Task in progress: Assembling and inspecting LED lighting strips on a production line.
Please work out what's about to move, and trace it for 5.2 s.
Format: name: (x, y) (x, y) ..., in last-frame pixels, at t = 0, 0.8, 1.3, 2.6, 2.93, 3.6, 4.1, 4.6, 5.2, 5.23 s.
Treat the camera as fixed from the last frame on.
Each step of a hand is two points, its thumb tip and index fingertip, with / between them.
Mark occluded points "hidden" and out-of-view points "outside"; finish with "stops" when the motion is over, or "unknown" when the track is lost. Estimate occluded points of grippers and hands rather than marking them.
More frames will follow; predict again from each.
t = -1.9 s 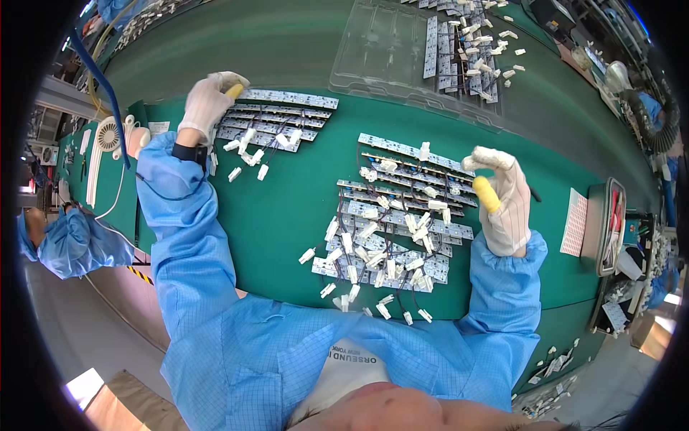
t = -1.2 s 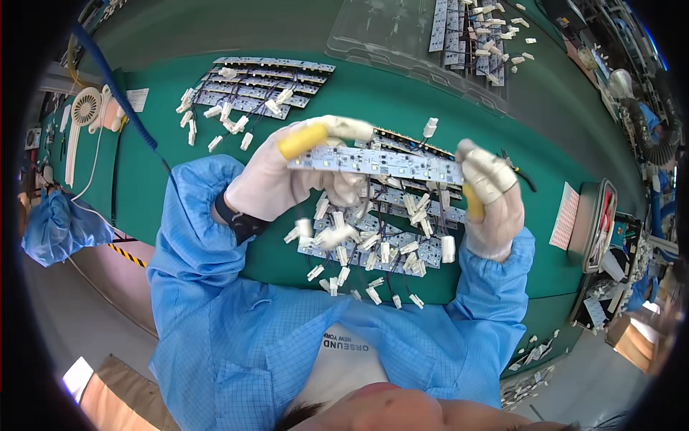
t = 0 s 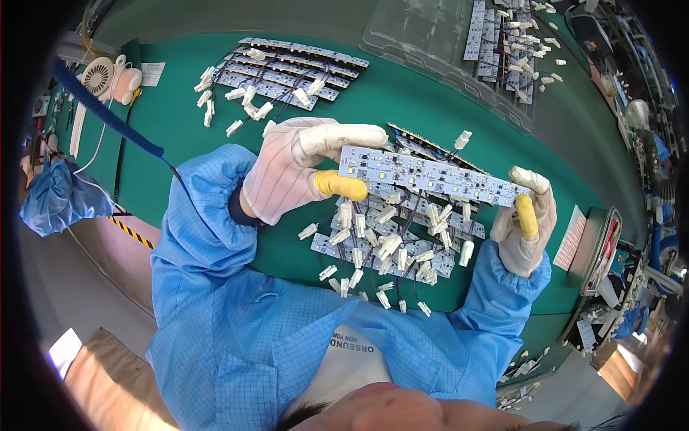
LED strip board with wired connectors: (433, 176) (436, 176) (443, 175) (430, 162) (429, 168) (431, 163) (431, 153) (430, 156) (426, 146) (410, 126)
left hand: (360, 198)/(370, 136) (339, 178)/(353, 111) (338, 132)/(348, 100) (353, 155)/(352, 98) (345, 187)/(363, 112) (340, 122)/(346, 89) (335, 130)/(355, 121) (328, 107)/(343, 103) (314, 82)/(353, 74) (315, 71)/(344, 66)
right hand: (527, 194)/(520, 170) (530, 231)/(511, 181) (528, 228)/(508, 179) (516, 210)/(511, 175) (521, 203)/(516, 171) (519, 228)/(507, 174) (526, 192)/(499, 168) (519, 195)/(493, 192) (503, 195)/(500, 162) (501, 195)/(499, 160)

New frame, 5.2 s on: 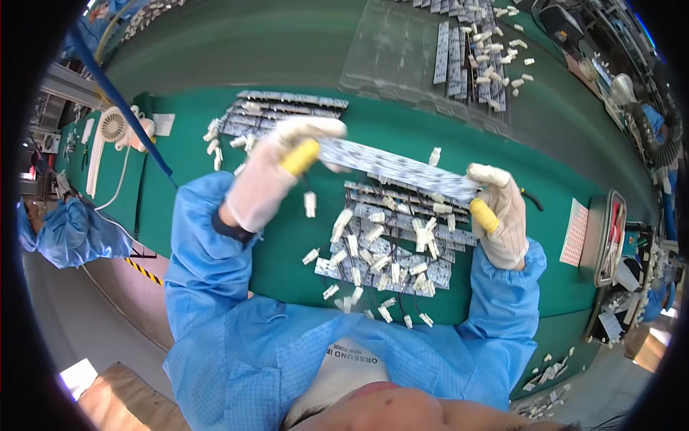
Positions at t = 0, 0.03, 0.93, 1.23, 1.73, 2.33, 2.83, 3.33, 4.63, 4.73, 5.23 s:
LED strip board with wired connectors: (396, 169) (381, 154) (244, 132) hidden hidden hidden hidden hidden hidden hidden hidden
bunch of LED strip boards: (282, 113) (282, 113) (254, 150) (265, 25) (238, 38) stops
LED strip board with wired connectors: (420, 181) (420, 181) (420, 181) (420, 181) (420, 181) (394, 191) (406, 196) (410, 198) (397, 196) stops
left hand: (295, 129)/(328, 118) (297, 120)/(321, 111) (254, 188)/(254, 135) (271, 24)/outside (341, 140)/(357, 105) (336, 188)/(364, 171) (338, 217)/(344, 166) (336, 221)/(346, 174) (322, 204)/(336, 168) (325, 206)/(337, 164) (307, 202)/(319, 146)
right hand: (478, 201)/(475, 172) (477, 201)/(474, 170) (502, 217)/(476, 179) (501, 209)/(474, 177) (466, 184)/(463, 173) (481, 217)/(479, 158) (483, 206)/(481, 183) (491, 202)/(483, 185) (494, 212)/(480, 193) (495, 213)/(483, 192) (509, 244)/(478, 190)

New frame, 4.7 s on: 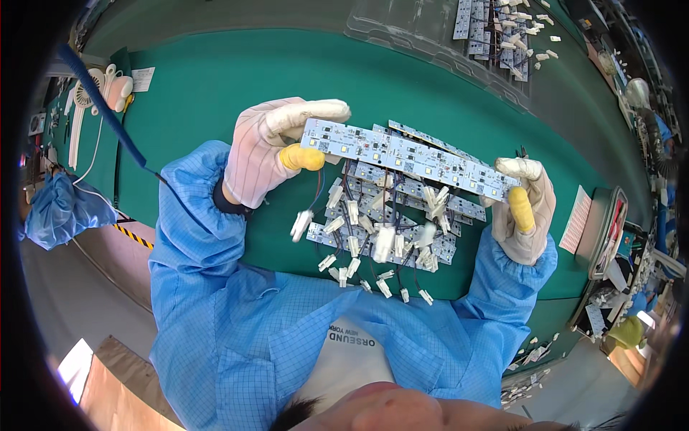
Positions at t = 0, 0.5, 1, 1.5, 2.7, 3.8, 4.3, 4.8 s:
LED strip board with wired connectors: (409, 156) (416, 163) (426, 158) (413, 153) (410, 145) (409, 141) (402, 138) (274, 75)
LED strip board with wired connectors: (436, 142) (436, 142) (436, 142) (436, 142) hidden hidden hidden (452, 120)
left hand: (326, 164)/(341, 114) (304, 158)/(321, 91) (314, 112)/(325, 86) (305, 145)/(317, 81) (319, 107)/(329, 80) (298, 93)/(330, 93) (303, 102)/(342, 83) (224, 46)/(226, 23)
right hand: (517, 191)/(504, 165) (534, 230)/(499, 162) (532, 220)/(491, 165) (516, 200)/(501, 157) (510, 205)/(495, 158) (513, 176)/(484, 166) (491, 182)/(476, 147) (493, 155)/(492, 146)

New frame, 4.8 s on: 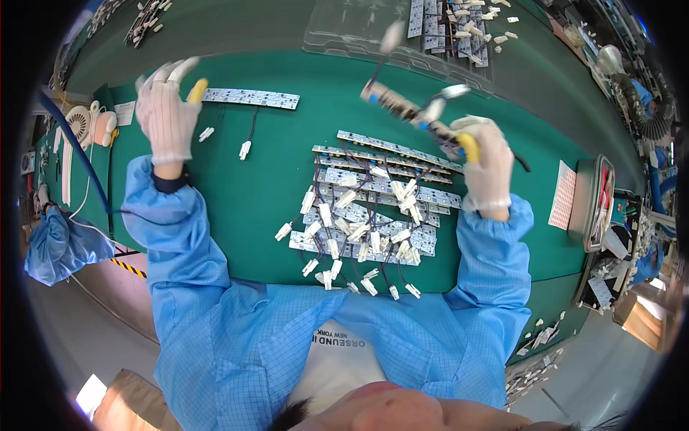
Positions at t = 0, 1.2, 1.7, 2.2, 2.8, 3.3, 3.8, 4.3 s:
LED strip board with wired connectors: (415, 115) (382, 154) (374, 156) (370, 152) (371, 152) (373, 147) (375, 145) (372, 154)
left hand: (194, 76)/(193, 54) (298, 188)/(307, 129) (272, 172)/(287, 116) (272, 134)/(282, 101) (283, 172)/(292, 118) (289, 135)/(289, 96) (289, 148)/(295, 105) (273, 186)/(294, 120)
right hand: (462, 142)/(459, 134) (496, 158)/(478, 132) (515, 207)/(466, 143) (490, 188)/(451, 151) (481, 162)/(468, 138) (473, 178)/(462, 146) (481, 170)/(468, 141) (476, 154)/(464, 138)

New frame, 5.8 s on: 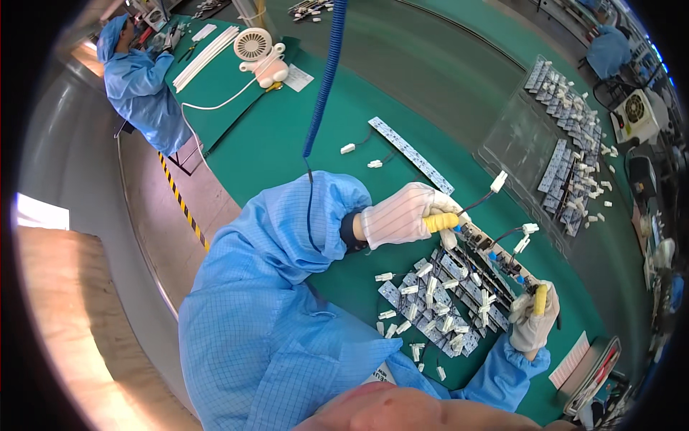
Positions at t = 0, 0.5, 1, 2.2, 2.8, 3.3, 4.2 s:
left hand: (458, 225)/(463, 221) (452, 213)/(456, 216) (458, 220)/(459, 220) (443, 237)/(450, 219) (447, 236)/(463, 220) (446, 205)/(449, 201) (450, 220)/(460, 208)
right hand: (546, 290)/(532, 280) (544, 289)/(533, 277) (546, 301)/(537, 284) (540, 291)/(529, 275) (539, 289)/(525, 275) (530, 301)/(522, 285) (542, 301)/(527, 277)

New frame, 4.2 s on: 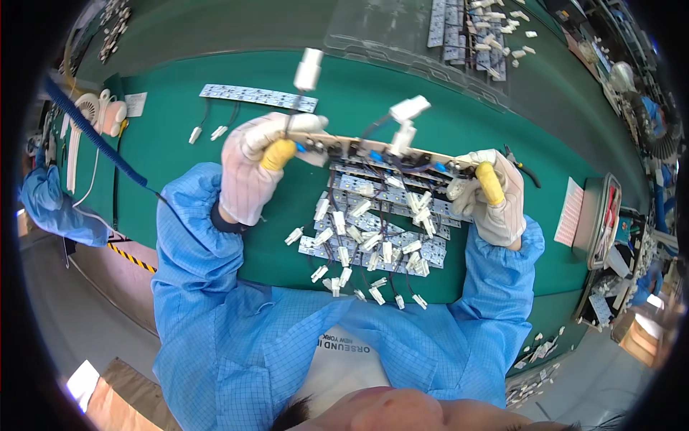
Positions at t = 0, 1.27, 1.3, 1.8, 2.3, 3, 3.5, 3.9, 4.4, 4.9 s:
LED strip board with wired connectors: (383, 155) (382, 152) (380, 151) (383, 154) (380, 150) (371, 133) (255, 98) stops
LED strip board with wired connectors: hidden hidden hidden hidden hidden (406, 158) (406, 158) (397, 158) (417, 143) (391, 166)
left hand: (301, 146)/(317, 121) (287, 145)/(311, 124) (287, 146)/(313, 120) (297, 121)/(311, 105) (276, 122)/(303, 123) (290, 110)/(305, 94) (203, 63)/(194, 45) (324, 146)/(347, 142) (333, 151)/(351, 163) (327, 150)/(347, 139)
right hand: (493, 179)/(463, 152) (493, 173)/(464, 157) (494, 174)/(462, 154) (470, 191)/(463, 174) (486, 165)/(463, 169) (473, 176)/(461, 140) (452, 163)/(450, 147) (452, 161)/(446, 155) (464, 162)/(454, 150) (448, 208)/(508, 131)

